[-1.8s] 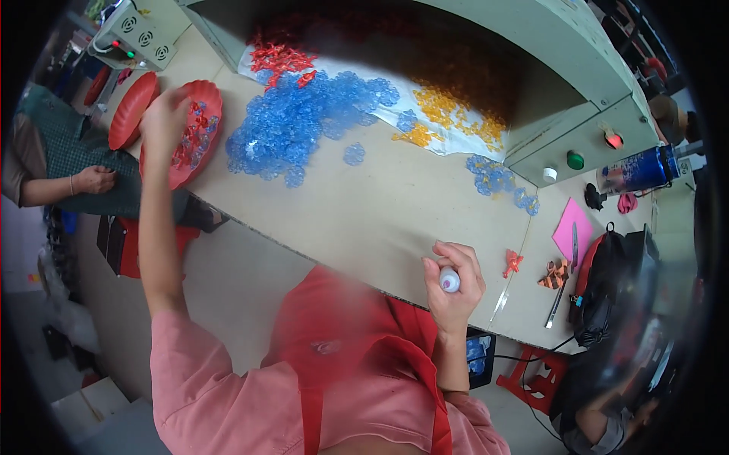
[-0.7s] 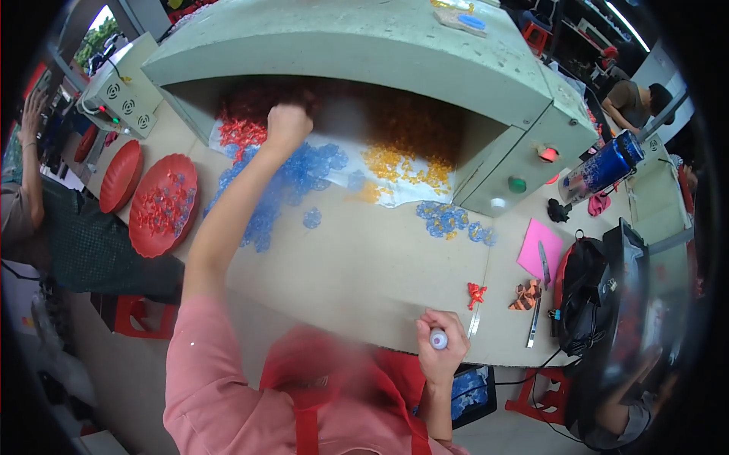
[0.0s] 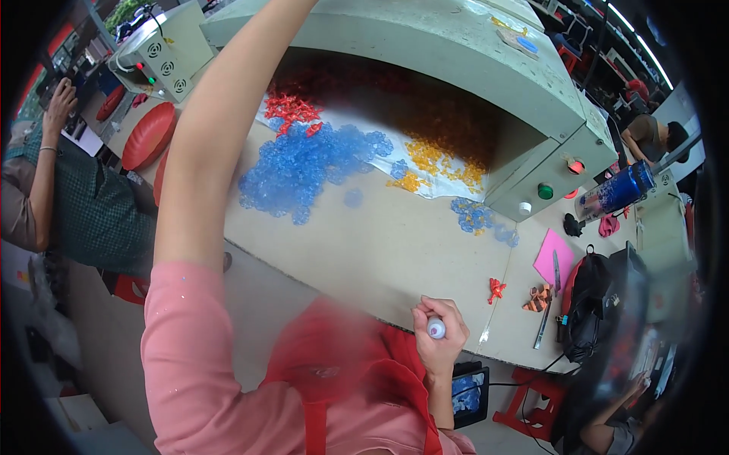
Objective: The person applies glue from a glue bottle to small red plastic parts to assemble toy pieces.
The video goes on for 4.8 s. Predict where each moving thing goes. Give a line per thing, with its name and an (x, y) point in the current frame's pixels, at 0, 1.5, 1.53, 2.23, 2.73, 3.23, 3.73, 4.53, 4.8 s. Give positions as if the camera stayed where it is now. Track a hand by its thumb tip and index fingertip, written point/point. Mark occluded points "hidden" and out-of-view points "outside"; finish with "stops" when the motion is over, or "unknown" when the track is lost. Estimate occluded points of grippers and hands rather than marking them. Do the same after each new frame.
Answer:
white glue bottle with purple nozzle: (435, 328) (469, 311) (471, 314) (433, 302) (456, 309) (457, 337) (448, 339) stops
red plastic toy figure: hidden (436, 299) (437, 301) (420, 285) (424, 264) (416, 256) stops
left hand: outside (416, 286)/(442, 277) (414, 289)/(440, 279) (405, 288)/(408, 264) (413, 261)/(427, 257) (406, 259)/(417, 246) (405, 265)/(418, 249) unknown
right hand: (420, 310)/(427, 302) (452, 293)/(459, 287) (454, 296)/(460, 289) (425, 298)/(437, 288) (436, 311)/(458, 288) (437, 334)/(465, 317) (430, 334)/(453, 316) stops

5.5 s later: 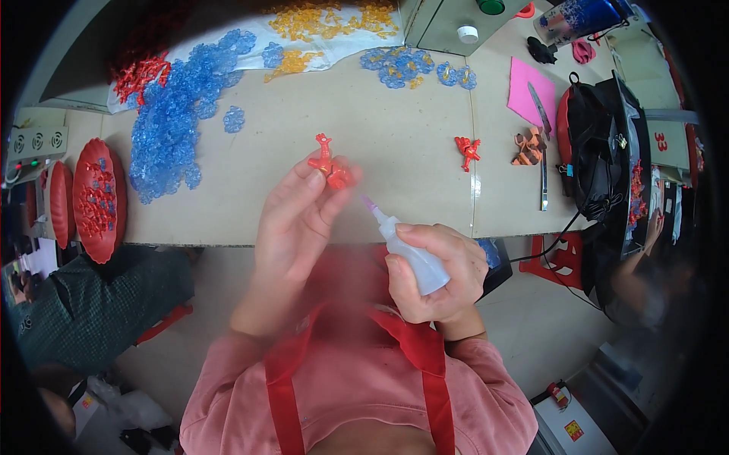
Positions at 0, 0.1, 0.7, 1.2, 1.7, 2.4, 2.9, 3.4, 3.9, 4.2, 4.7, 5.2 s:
white glue bottle with purple nozzle: (417, 260) (417, 259) (493, 93) (494, 179) (443, 223) (439, 249) (433, 262) (416, 261) (410, 250) (409, 247) (409, 241) (410, 238)
red plastic toy figure: (329, 164) (330, 164) (317, 159) (347, 159) (358, 184) (360, 196) (357, 201) (351, 195) (356, 186) (350, 187) stops
blue plastic base with yellow piece: (467, 78) (467, 78) (467, 78) (447, 170) (394, 221) (381, 232) (374, 234) (364, 231) (367, 224) (364, 223) (361, 221) (360, 218)
right hand: (391, 253)/(408, 229) (392, 253)/(408, 227) (470, 96)/(481, 83) (455, 171)/(461, 156) (395, 225)/(409, 213) (394, 229)/(399, 224) (391, 230)/(397, 230) (385, 228)/(386, 220) (383, 221)/(380, 212) (382, 220)/(378, 211) (381, 218)/(372, 211) (380, 217)/(373, 207)

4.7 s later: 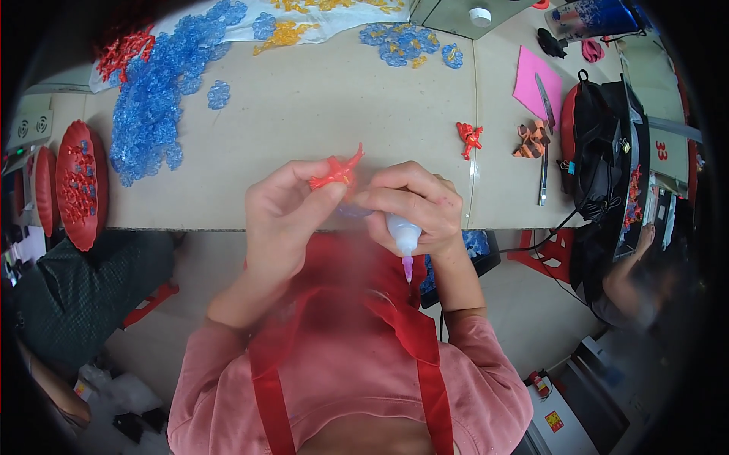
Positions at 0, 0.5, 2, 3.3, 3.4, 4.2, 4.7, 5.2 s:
white glue bottle with purple nozzle: (404, 232) (405, 228) (383, 275) (372, 267) (371, 269) (366, 258) (362, 260) (367, 271)
red plastic toy figure: (339, 173) (337, 174) (319, 211) (306, 211) (305, 213) (300, 199) (295, 196) (295, 212)
blue plastic base with yellow piece: (353, 209) (352, 206) (334, 250) (324, 247) (323, 249) (315, 237) (311, 236) (317, 251)
left hand: (334, 187)/(340, 168) (332, 188)/(336, 167) (315, 229)/(324, 203) (300, 234)/(309, 201) (299, 236)/(309, 203) (293, 229)/(302, 175) (292, 229)/(291, 179) (295, 243)/(297, 194)
right hand: (374, 205)/(365, 199) (373, 204)/(366, 194) (348, 252)/(355, 246) (330, 246)/(342, 236) (330, 246)/(342, 237) (326, 231)/(327, 215) (326, 229)/(325, 216) (327, 243)/(328, 233)

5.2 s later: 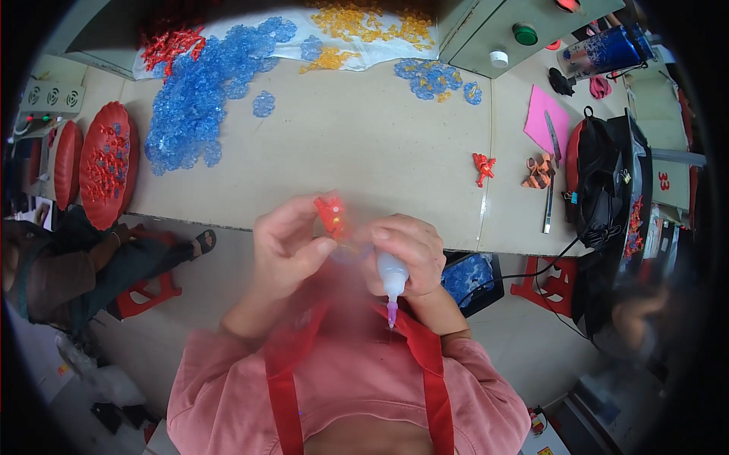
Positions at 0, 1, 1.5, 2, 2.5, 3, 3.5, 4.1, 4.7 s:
white glue bottle with purple nozzle: (392, 273) (432, 199) (434, 214) (424, 220) (410, 211) (389, 195) (411, 204) (422, 214) (446, 216)
red plastic toy figure: (331, 216) (369, 156) (375, 164) (366, 169) (345, 168) (121, 136) hidden hidden hidden
blue plastic base with yellow piece: (349, 251) (394, 183) (395, 195) (385, 200) (369, 194) (144, 146) hidden hidden hidden
left hand: (329, 243)/(334, 201) (370, 178)/(374, 166) (371, 188)/(371, 159) (361, 192)/(359, 170) (345, 188)/(344, 170) (125, 142)/(121, 129) (118, 119)/(110, 121) (216, 5)/(206, 6) (240, 16)/(241, 0)
right hand: (356, 248)/(363, 235) (390, 192)/(412, 146) (391, 202)/(421, 157) (384, 200)/(410, 160) (367, 195)/(390, 152) (348, 184)/(362, 140) (374, 191)/(379, 165) (385, 202)/(393, 178) (414, 202)/(422, 182)

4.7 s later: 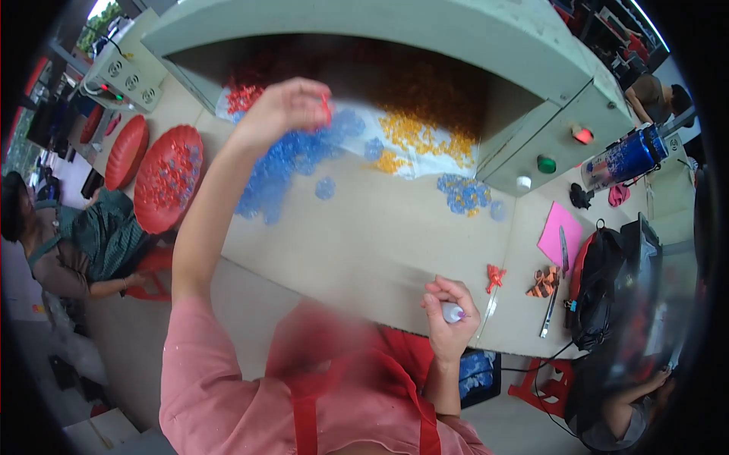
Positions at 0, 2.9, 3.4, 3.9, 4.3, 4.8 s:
white glue bottle with purple nozzle: (452, 312) (428, 316) (431, 310) (431, 314) (452, 301) (422, 304)
red plastic toy figure: hidden hidden hidden (276, 75) (397, 261) (391, 260)
right hand: (428, 296)/(438, 280) (402, 303)/(411, 285) (404, 301)/(412, 285) (405, 302)/(412, 285) (419, 287)/(436, 263) (394, 285)/(407, 270)

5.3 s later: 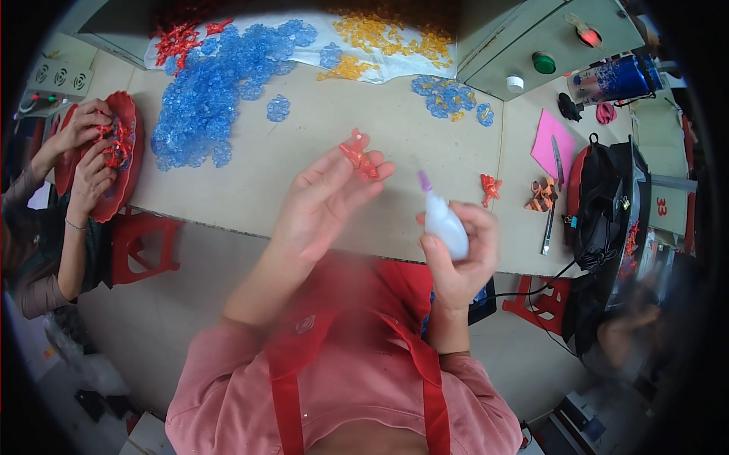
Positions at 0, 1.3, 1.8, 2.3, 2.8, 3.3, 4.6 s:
white glue bottle with purple nozzle: (444, 227) (422, 273) (430, 274) (428, 269) (425, 276) (439, 257) (441, 231)
red plastic toy figure: (360, 157) (359, 169) (355, 163) (356, 163) (358, 167) (349, 157) (342, 160)
left hand: (341, 159)/(361, 138) (340, 172)/(355, 141) (332, 165)/(354, 144) (333, 166)/(357, 146) (338, 168)/(357, 147) (326, 160)/(350, 147) (320, 161)/(344, 149)
right hand: (425, 234)/(456, 199) (396, 261)/(419, 236) (404, 262)/(428, 238) (402, 256)/(427, 232) (398, 263)/(420, 239) (416, 256)/(436, 225) (424, 238)/(435, 202)

